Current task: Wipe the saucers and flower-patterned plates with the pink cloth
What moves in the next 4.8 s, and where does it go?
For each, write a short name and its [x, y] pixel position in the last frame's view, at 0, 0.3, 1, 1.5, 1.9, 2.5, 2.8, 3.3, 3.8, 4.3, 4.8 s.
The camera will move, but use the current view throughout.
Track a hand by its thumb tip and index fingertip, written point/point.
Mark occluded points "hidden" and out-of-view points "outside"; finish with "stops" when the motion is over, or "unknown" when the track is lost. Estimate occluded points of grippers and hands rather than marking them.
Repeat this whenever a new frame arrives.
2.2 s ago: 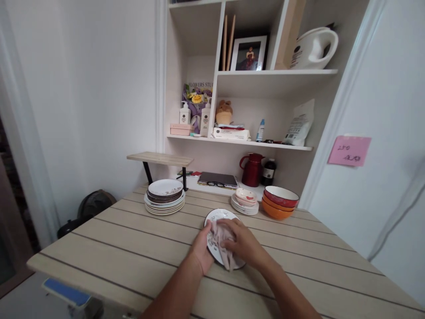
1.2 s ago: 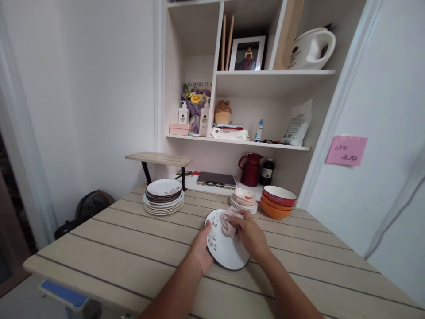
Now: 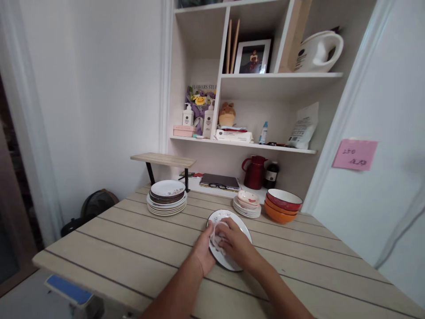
pink cloth: [220, 237] [230, 226] [228, 225] [221, 243] [234, 232] [224, 224] [239, 237] [225, 225] [220, 235] [226, 225] [229, 222]
right hand: [225, 245]/[216, 236] [236, 234]/[227, 224] [232, 232]/[226, 222] [223, 251]/[216, 238] [237, 239]/[233, 228] [225, 231]/[221, 220] [244, 245]/[237, 232] [226, 236]/[221, 218] [224, 247]/[214, 232] [235, 247]/[227, 214] [237, 229]/[237, 226]

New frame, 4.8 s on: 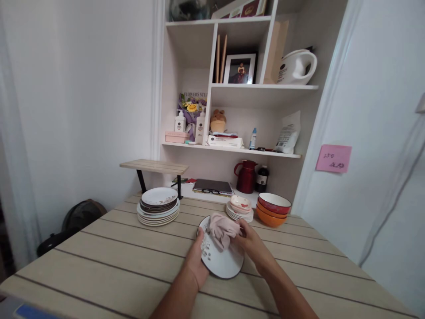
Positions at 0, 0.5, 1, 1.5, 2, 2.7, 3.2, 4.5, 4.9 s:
pink cloth: [222, 229] [222, 241] [234, 229] [231, 228] [217, 248] [217, 250] [221, 239] [212, 241] [218, 237]
left hand: [206, 227]/[219, 228] [216, 235]/[220, 231] [213, 234]/[219, 234] [211, 234]/[218, 234] [212, 234]/[218, 233] [214, 234]/[221, 233] [214, 236]/[222, 235] [207, 229]/[220, 231] [208, 230]/[221, 232]
right hand: [230, 236]/[231, 233] [227, 232]/[228, 238] [242, 221]/[237, 217] [236, 227]/[233, 222] [228, 245]/[219, 222] [230, 251]/[218, 226] [232, 245]/[225, 238] [219, 242]/[215, 239] [226, 240]/[215, 229]

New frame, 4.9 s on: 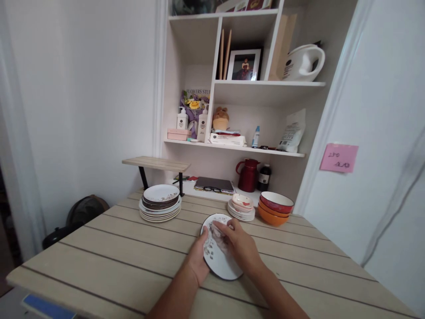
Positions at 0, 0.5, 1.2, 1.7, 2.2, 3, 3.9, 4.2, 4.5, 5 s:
white flower-patterned plate: [223, 246] [217, 241] [221, 241] [221, 243] [215, 238] [230, 253] [216, 236] [218, 240] [221, 243] [225, 248]
pink cloth: [218, 234] [216, 236] [230, 229] [213, 235] [214, 246] [213, 240] [225, 240] [213, 243] [227, 230] [215, 236]
left hand: [209, 227]/[222, 229] [205, 226]/[216, 226] [206, 224]/[218, 225] [206, 225]/[221, 227] [201, 222]/[216, 222] [206, 224]/[229, 231] [199, 220]/[215, 219] [202, 223]/[218, 224] [203, 223]/[219, 223] [208, 226]/[224, 228]
right hand: [227, 237]/[216, 226] [220, 246]/[211, 235] [232, 232]/[223, 228] [225, 243]/[212, 235] [224, 248]/[210, 245] [224, 245]/[206, 238] [234, 244]/[220, 240] [227, 247]/[210, 240] [236, 235]/[223, 227] [227, 240]/[213, 233]

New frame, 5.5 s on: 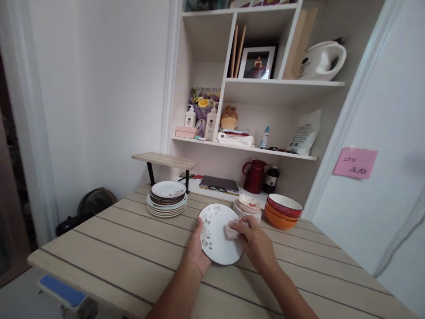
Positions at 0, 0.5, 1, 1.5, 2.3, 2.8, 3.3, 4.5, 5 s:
white flower-patterned plate: [221, 234] [226, 241] [218, 234] [233, 250] [215, 233] [234, 253] [211, 228] [226, 239] [233, 247]
pink cloth: [232, 230] [214, 240] [223, 239] [227, 228] [212, 246] [225, 232] [231, 230] [228, 232] [221, 232]
left hand: [204, 219]/[217, 218] [210, 222]/[225, 223] [204, 219]/[216, 217] [218, 225]/[232, 228] [201, 220]/[213, 219] [219, 225]/[234, 232] [196, 217]/[205, 215] [209, 220]/[224, 219] [215, 222]/[232, 226]
right hand: [243, 234]/[229, 226] [227, 244]/[213, 236] [235, 241]/[220, 233] [238, 234]/[225, 225] [220, 252]/[207, 243] [235, 236]/[221, 228] [239, 233]/[229, 226] [238, 235]/[225, 228] [231, 236]/[218, 226]

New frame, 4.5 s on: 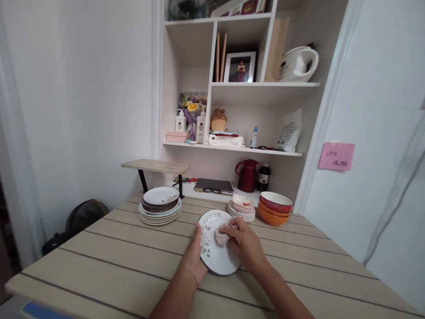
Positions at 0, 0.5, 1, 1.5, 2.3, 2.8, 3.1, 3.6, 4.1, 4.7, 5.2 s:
white flower-patterned plate: [220, 242] [227, 250] [207, 235] [221, 246] [211, 239] [227, 252] [213, 237] [223, 245] [218, 239] [221, 243] [226, 247]
pink cloth: [222, 235] [215, 235] [212, 234] [222, 232] [218, 237] [226, 227] [225, 236] [213, 238] [231, 231] [211, 244] [231, 227]
left hand: [203, 224]/[218, 222] [209, 226]/[226, 228] [195, 223]/[208, 219] [207, 227]/[222, 227] [198, 223]/[212, 223] [212, 229]/[226, 230] [197, 224]/[209, 220] [207, 226]/[223, 228] [201, 223]/[215, 221] [206, 226]/[220, 228] [208, 227]/[223, 224]
right hand: [232, 237]/[219, 231] [225, 238]/[212, 230] [212, 259]/[204, 241] [225, 240]/[228, 211] [228, 249]/[219, 217] [236, 234]/[226, 219] [236, 239]/[223, 230] [220, 239]/[218, 236] [239, 236]/[229, 230] [223, 248]/[211, 239] [241, 233]/[229, 222]

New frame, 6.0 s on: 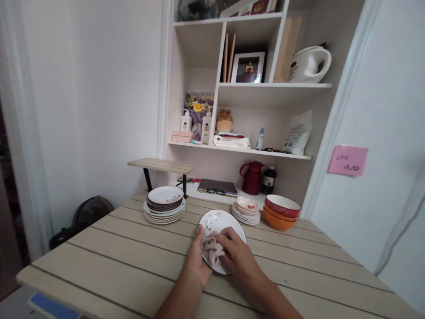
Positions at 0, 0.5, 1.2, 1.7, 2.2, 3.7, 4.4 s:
white flower-patterned plate: [222, 242] [235, 256] [231, 254] [221, 238] [215, 238] [211, 236] [220, 243]
pink cloth: [212, 249] [236, 226] [227, 233] [212, 254] hidden [230, 235] [226, 237]
left hand: [206, 225]/[220, 228] [218, 230]/[234, 235] [216, 229]/[232, 234] [205, 225]/[221, 229] [201, 225]/[212, 222] [198, 224]/[207, 223] [207, 226]/[218, 226]
right hand: [225, 255]/[209, 240] [242, 230]/[240, 224] [239, 239]/[226, 223] [221, 256]/[206, 255] unknown

